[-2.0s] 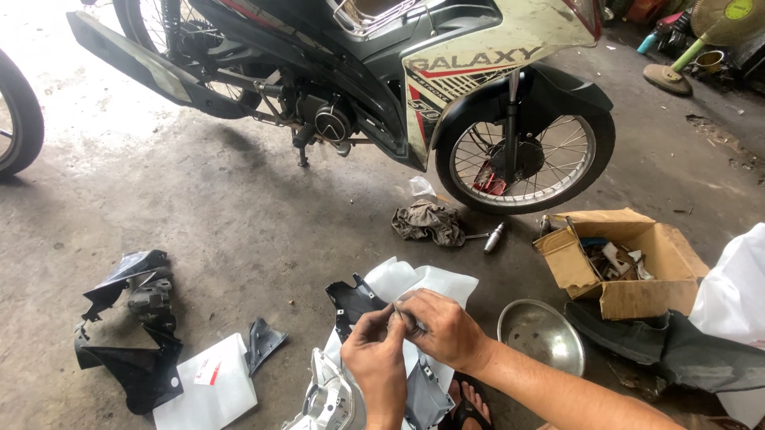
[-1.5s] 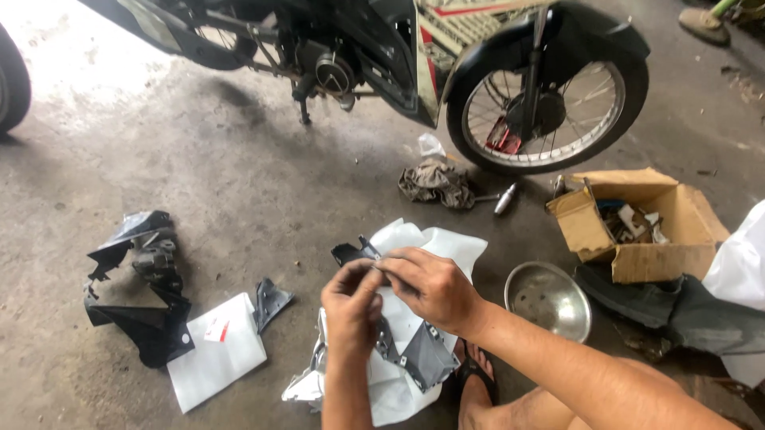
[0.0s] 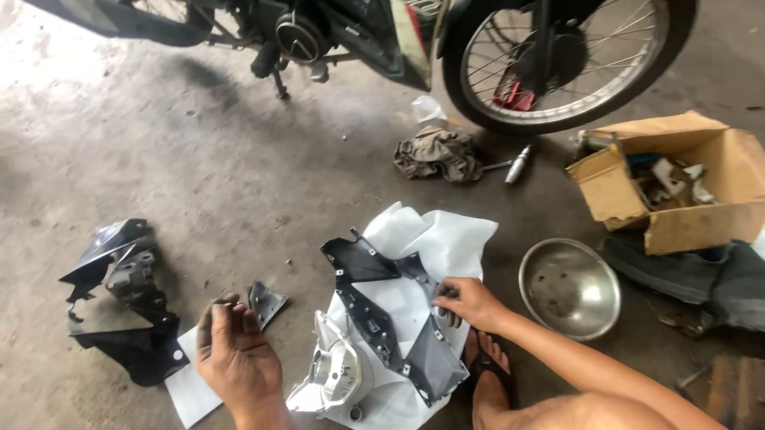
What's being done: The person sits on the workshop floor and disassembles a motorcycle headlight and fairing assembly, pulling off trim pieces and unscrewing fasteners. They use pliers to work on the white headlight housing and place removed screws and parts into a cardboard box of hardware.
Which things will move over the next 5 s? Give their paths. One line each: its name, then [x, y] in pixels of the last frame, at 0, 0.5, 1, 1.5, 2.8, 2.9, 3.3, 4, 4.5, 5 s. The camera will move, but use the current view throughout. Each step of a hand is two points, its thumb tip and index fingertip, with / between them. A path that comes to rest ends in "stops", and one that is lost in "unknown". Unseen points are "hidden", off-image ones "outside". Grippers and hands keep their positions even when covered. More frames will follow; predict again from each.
small metal screw with clip: [224, 303] [230, 304] [179, 323] [162, 331] [324, 299] [323, 298] [328, 296] [345, 302] [349, 313] [345, 318]
green-handled pliers: hidden hidden [491, 335] [491, 335] [519, 295] [532, 279] [461, 299] [387, 345] [392, 353] [394, 357]
left hand: [214, 312]/[219, 305] [224, 313]/[224, 305] [166, 334]/[167, 327] [153, 343]/[155, 341] [322, 304]/[316, 292] [317, 304]/[311, 289] [325, 297]/[323, 288] [333, 305]/[334, 294] [335, 310]/[339, 300] [344, 325]/[348, 304]
right hand: [435, 303]/[435, 302] [396, 321]/[397, 308] [354, 429]/[367, 423] outside/[351, 412] [522, 311]/[530, 317] [534, 300]/[541, 306] [471, 313]/[462, 311] [411, 361]/[424, 347] [415, 368]/[429, 356] [412, 374]/[424, 364]

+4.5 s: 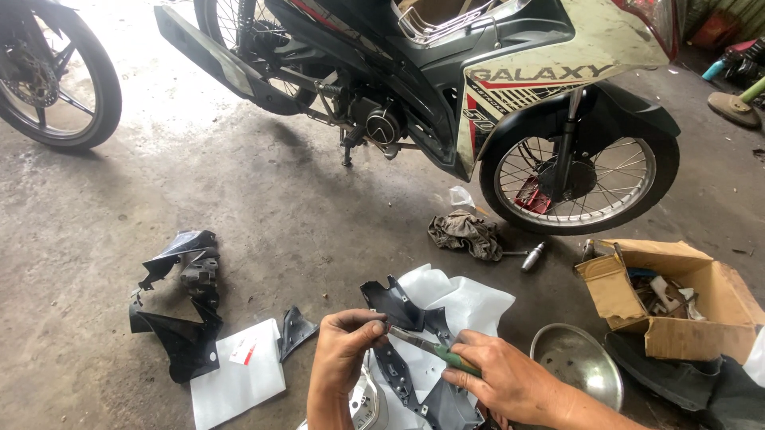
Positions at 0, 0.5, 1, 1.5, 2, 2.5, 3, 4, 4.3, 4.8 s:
small metal screw with clip: [387, 327] [385, 329] [387, 324] [397, 324] [395, 309] [399, 307] [391, 296] hidden hidden [368, 202]
green-handled pliers: [435, 349] [432, 357] [432, 357] [441, 355] [440, 337] [445, 322] [435, 321] [285, 332] [310, 316] [365, 242]
left hand: [378, 322]/[380, 316] [385, 334]/[389, 320] [389, 330]/[395, 321] [390, 322]/[398, 312] [384, 313]/[393, 302] [390, 309]/[398, 299] [395, 308]/[404, 297] [301, 327]/[305, 333] [326, 321]/[331, 323] [365, 254]/[358, 266]
right hand: [444, 375]/[455, 370] [439, 384]/[448, 381] [438, 386]/[453, 396] [445, 381]/[452, 376] [444, 368]/[454, 366] [468, 339]/[472, 330] [442, 347]/[461, 330] outside unknown

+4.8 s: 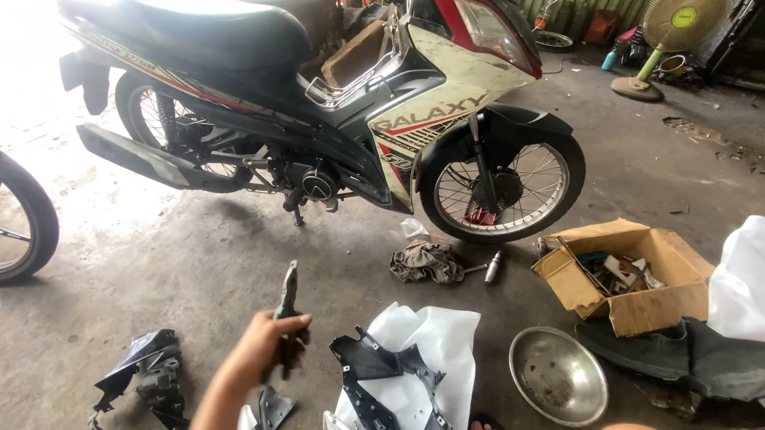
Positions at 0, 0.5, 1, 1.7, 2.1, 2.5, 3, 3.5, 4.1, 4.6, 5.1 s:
small metal screw with clip: [294, 263] hidden hidden outside outside outside stops
green-handled pliers: [287, 305] [270, 412] outside outside outside outside outside outside stops

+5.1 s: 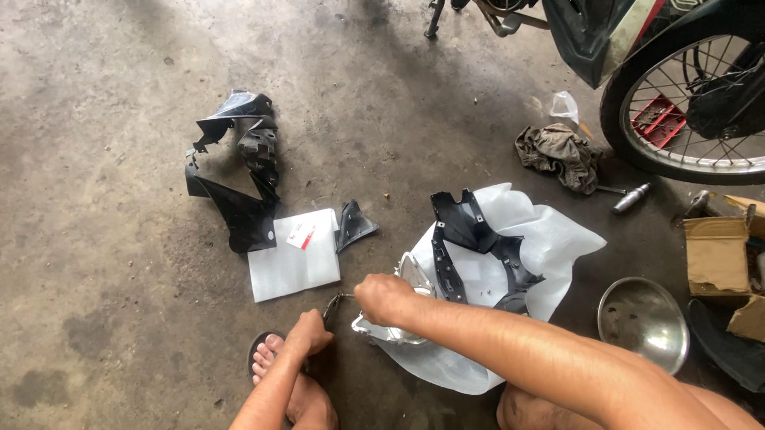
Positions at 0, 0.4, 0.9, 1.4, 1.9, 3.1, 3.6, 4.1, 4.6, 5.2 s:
small metal screw with clip: [339, 295] [339, 295] [339, 295] [338, 293] [336, 293] [334, 288] [334, 288] hidden hidden [407, 247]
screwdriver with ring-ended handle: [357, 296] [358, 299] [369, 306] [374, 305] [375, 301] [369, 288] [349, 289] [363, 296] [416, 234] [375, 262]
left hand: [327, 335]/[317, 329] [325, 335]/[316, 329] [327, 333]/[317, 327] [331, 332]/[315, 325] [330, 332]/[313, 326] [328, 331]/[315, 328] [327, 331]/[314, 328] [332, 326]/[323, 322] [346, 339]/[329, 330] [336, 321]/[327, 319]
right hand: [368, 312]/[373, 308] [369, 308]/[371, 309] [376, 317]/[375, 311] [371, 322]/[374, 303] [382, 323]/[373, 302] [363, 305]/[364, 285] [351, 300]/[354, 292] [364, 315]/[360, 298] [419, 256]/[416, 236] [354, 294]/[377, 268]

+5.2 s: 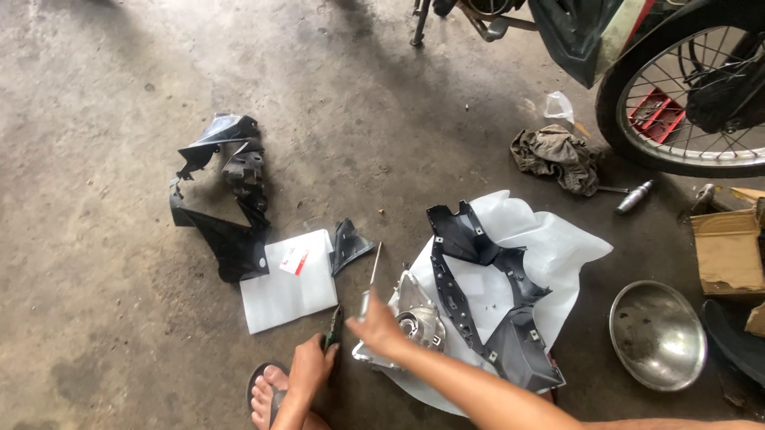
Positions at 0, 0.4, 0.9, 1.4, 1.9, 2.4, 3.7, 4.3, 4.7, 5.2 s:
small metal screw with clip: [405, 264] [394, 278] [375, 303] [346, 342] [336, 341] [427, 356] [458, 381] [458, 379] [456, 378] [457, 388]
green-handled pliers: [332, 331] [333, 336] [330, 343] [331, 363] stops
screwdriver with ring-ended handle: [369, 293] [358, 308] stops
left hand: [337, 344]/[328, 342] [323, 335]/[319, 324] [329, 326]/[325, 314] [339, 348]/[343, 329] [331, 343]/[333, 343] [425, 375]/[430, 348] [455, 401]/[450, 376] [453, 402]/[457, 374] [447, 385]/[445, 371] [447, 385]/[448, 388]
right hand: [353, 318]/[376, 287] [394, 252]/[393, 252] [395, 265]/[398, 259] [345, 350]/[349, 328] [345, 354]/[340, 331] [437, 372]/[433, 340] [469, 378]/[455, 379] [464, 383]/[456, 384] [460, 392]/[462, 375] [458, 410]/[459, 381]

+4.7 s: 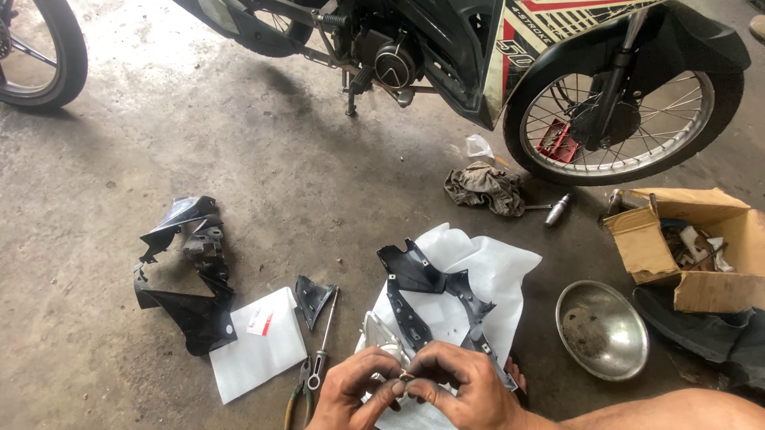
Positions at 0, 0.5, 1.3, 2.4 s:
small metal screw with clip: [405, 377] [409, 387] [405, 393] hidden
left hand: [400, 387]/[399, 375] [402, 388]/[406, 393] [405, 412]/[407, 382] [398, 408]/[408, 378]
right hand: [409, 388]/[410, 374] [411, 406]/[410, 380] [415, 398]/[410, 379] [415, 392]/[408, 388]

